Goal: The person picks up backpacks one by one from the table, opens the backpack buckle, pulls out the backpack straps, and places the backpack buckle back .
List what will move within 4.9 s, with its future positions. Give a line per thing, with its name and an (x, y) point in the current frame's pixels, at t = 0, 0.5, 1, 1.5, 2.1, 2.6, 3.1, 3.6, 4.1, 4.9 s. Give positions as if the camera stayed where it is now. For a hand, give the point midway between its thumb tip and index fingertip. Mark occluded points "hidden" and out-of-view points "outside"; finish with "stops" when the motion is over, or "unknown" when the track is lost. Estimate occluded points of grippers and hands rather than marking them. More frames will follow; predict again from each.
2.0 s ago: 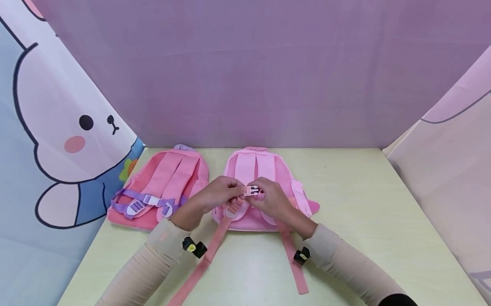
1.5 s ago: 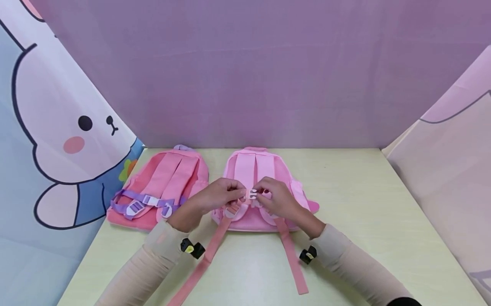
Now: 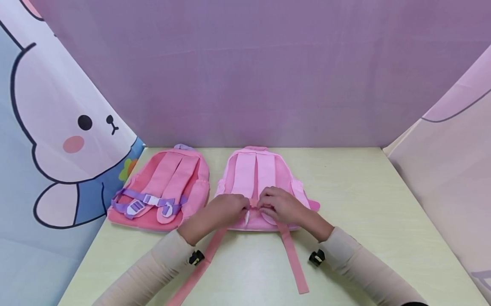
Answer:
light pink backpack with peach straps: (259, 186) (258, 187) (258, 187) (258, 188) (259, 188) (258, 189) (270, 189) (286, 190) (305, 193) (339, 196)
left hand: (245, 211) (246, 210) (237, 199) (221, 187) (224, 196) (225, 194) (238, 193) (252, 197) (269, 204) (303, 209)
right hand: (258, 212) (259, 214) (263, 206) (284, 182) (295, 184) (293, 185) (306, 184) (321, 186) (340, 189) (378, 192)

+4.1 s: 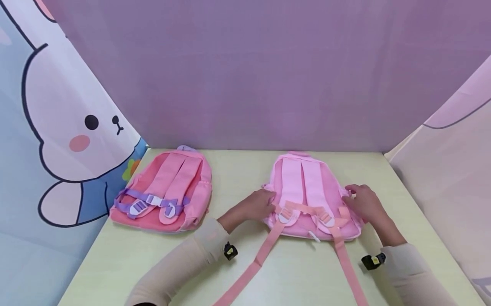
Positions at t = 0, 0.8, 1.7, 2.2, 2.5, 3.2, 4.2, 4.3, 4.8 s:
light pink backpack with peach straps: (308, 196) (342, 201) (353, 201) stops
coral pink backpack with purple straps: (166, 190) (166, 190) (166, 190) (166, 190) (166, 190) (166, 190) (167, 191) (169, 191) (183, 190)
left hand: (272, 207) (307, 213) (301, 198) (248, 179) (210, 173) (117, 183) (122, 199) (123, 200) (138, 201)
right hand: (343, 194) (381, 198) (374, 183) (315, 170) (278, 175) (214, 190) (199, 200) (201, 200) (214, 200)

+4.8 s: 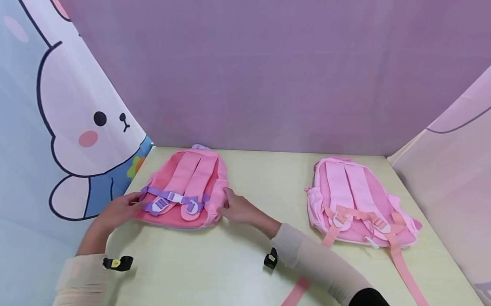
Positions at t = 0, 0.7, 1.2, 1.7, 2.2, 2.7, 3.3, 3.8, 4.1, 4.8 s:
coral pink backpack with purple straps: (187, 188) (212, 186) (229, 187) (245, 187) (256, 189) stops
left hand: (143, 197) (175, 197) (192, 199) (209, 200) (220, 202) (219, 193) (245, 196) (249, 201) stops
right hand: (218, 198) (248, 194) (266, 195) (283, 196) (293, 197) (293, 194) (261, 196) (254, 202) stops

